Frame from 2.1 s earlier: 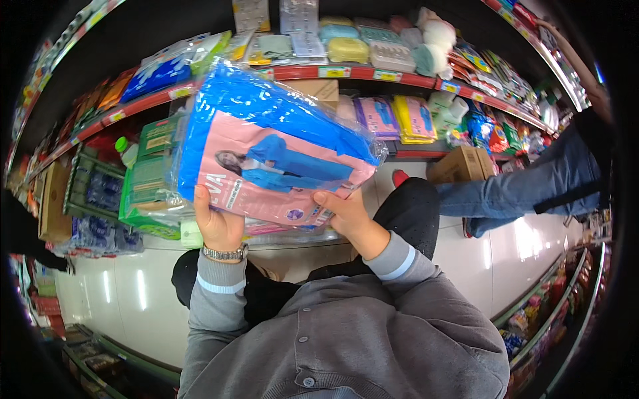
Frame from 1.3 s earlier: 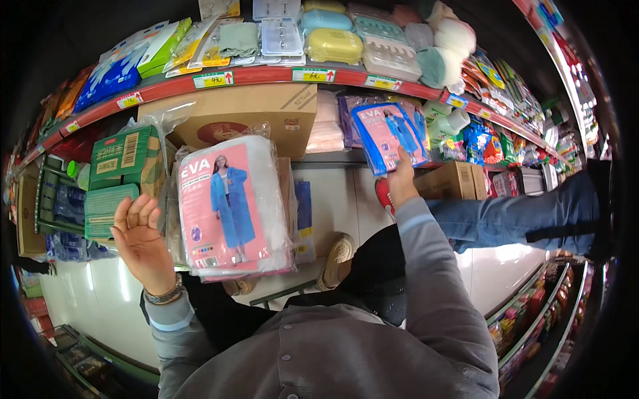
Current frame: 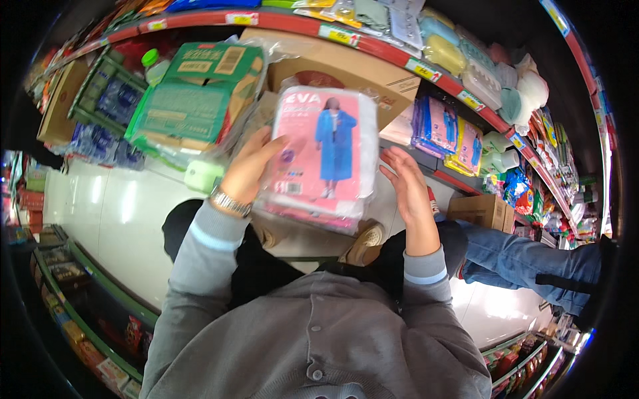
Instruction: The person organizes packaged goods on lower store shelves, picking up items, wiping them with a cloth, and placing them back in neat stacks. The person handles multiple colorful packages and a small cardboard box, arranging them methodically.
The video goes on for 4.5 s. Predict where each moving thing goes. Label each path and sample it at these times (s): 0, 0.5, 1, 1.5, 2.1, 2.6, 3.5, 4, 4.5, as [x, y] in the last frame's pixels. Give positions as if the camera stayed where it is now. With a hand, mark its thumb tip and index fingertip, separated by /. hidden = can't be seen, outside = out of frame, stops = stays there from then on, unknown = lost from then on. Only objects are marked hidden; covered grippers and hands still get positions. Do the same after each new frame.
white raincoat package: [323, 150] [321, 152] [320, 152] [302, 162] [300, 138] [430, 188] [484, 148] [471, 146] [477, 143]
left hand: [283, 141]/[281, 129] [299, 154]/[296, 138] [298, 162]/[292, 135] [271, 163]/[279, 136] [243, 146]/[263, 127] [310, 183]/[324, 155] [385, 192]/[379, 184] [363, 167]/[346, 157] [314, 177]/[310, 168]
right hand: [400, 158]/[395, 147] [369, 181]/[370, 178] [346, 171]/[345, 157] [349, 200]/[358, 153] [367, 209]/[388, 150] [400, 213]/[407, 189] [480, 153]/[482, 154] [466, 151]/[469, 165] [444, 127]/[449, 121]

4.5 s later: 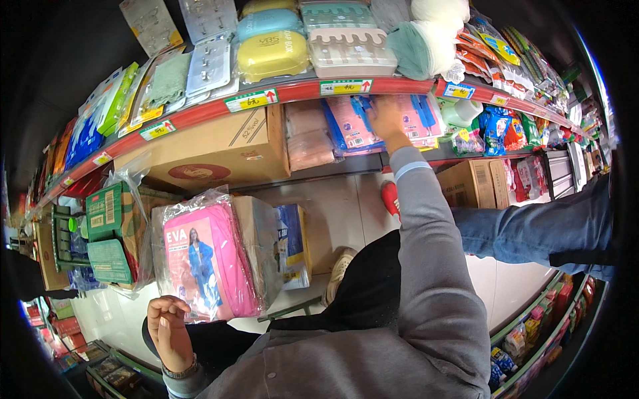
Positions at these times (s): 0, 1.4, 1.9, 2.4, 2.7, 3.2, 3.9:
pink raincoat package: [207, 259] [207, 265] [177, 288] [162, 283] [254, 262] [377, 131] [375, 114]
left hand: [166, 319]/[170, 305] [197, 273]/[189, 254] [178, 288]/[177, 270] [172, 302]/[170, 280] [218, 339]/[211, 305] [203, 309]/[214, 282] [178, 298]/[202, 272]
right hand: [368, 114]/[373, 103] [247, 269]/[252, 235] [231, 292]/[219, 248] [220, 309]/[224, 270] [317, 284]/[306, 263] [400, 145]/[399, 137] [383, 119]/[386, 127]

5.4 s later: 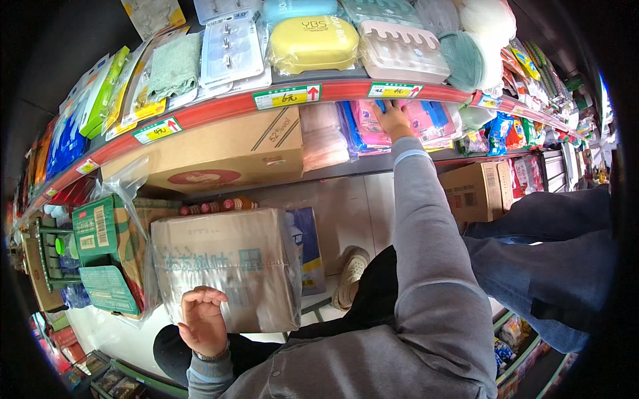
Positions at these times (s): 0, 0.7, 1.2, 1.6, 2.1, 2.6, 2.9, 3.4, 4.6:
pale green cloth: [175, 66] [175, 66] [175, 66] [175, 66] [167, 53] [172, 348] [193, 350] [201, 377] [205, 351]
left hand: [175, 326]/[200, 295] [172, 327]/[196, 298] [175, 361]/[197, 327] [180, 370]/[194, 340] [162, 365]/[173, 341] [186, 356]/[191, 336] [186, 348]/[183, 327] [208, 378]/[209, 359] [182, 350]/[187, 340]
right hand: [370, 105]/[382, 94] [354, 135]/[355, 115] [366, 162]/[368, 139] [238, 174]/[220, 144] [162, 70]/[192, 45] [229, 365]/[195, 332] [233, 364]/[218, 352] [212, 371]/[211, 371] [228, 332]/[221, 325]

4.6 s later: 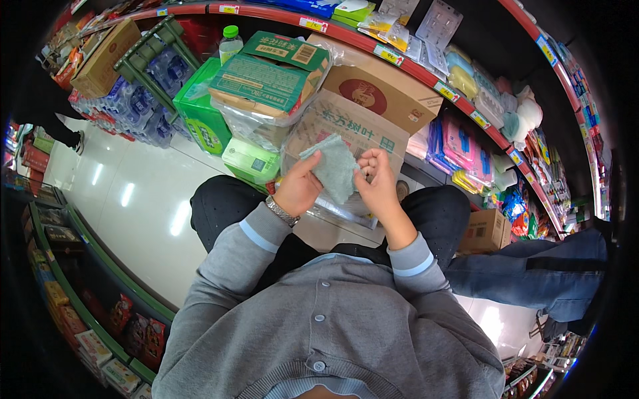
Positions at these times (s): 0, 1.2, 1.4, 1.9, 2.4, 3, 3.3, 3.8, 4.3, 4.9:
pale green cloth: [332, 168] [375, 154] [363, 129] [347, 95] [340, 93] [321, 99] [355, 86] [370, 84] [329, 69] [336, 94]
white blister pack of hooks: [436, 58] [436, 58] [436, 58] [433, 56] [416, 46] [352, 92] [372, 89] [373, 100] [371, 90] [363, 89]
left hand: [317, 152]/[333, 146] [368, 148]/[372, 148] [354, 123]/[364, 125] [333, 93]/[345, 93] [327, 92]/[338, 89] [332, 88]/[338, 85] [353, 109]/[358, 85] [357, 119]/[370, 86] [328, 89]/[328, 64] [325, 81]/[341, 78]
right hand: [352, 171]/[362, 156] [401, 139]/[397, 133] [438, 95]/[433, 96] [446, 73]/[442, 75] [435, 74]/[434, 76] [380, 117]/[368, 123] [390, 115]/[378, 121] [386, 123]/[381, 127] [393, 119]/[386, 125] [386, 118]/[376, 122]

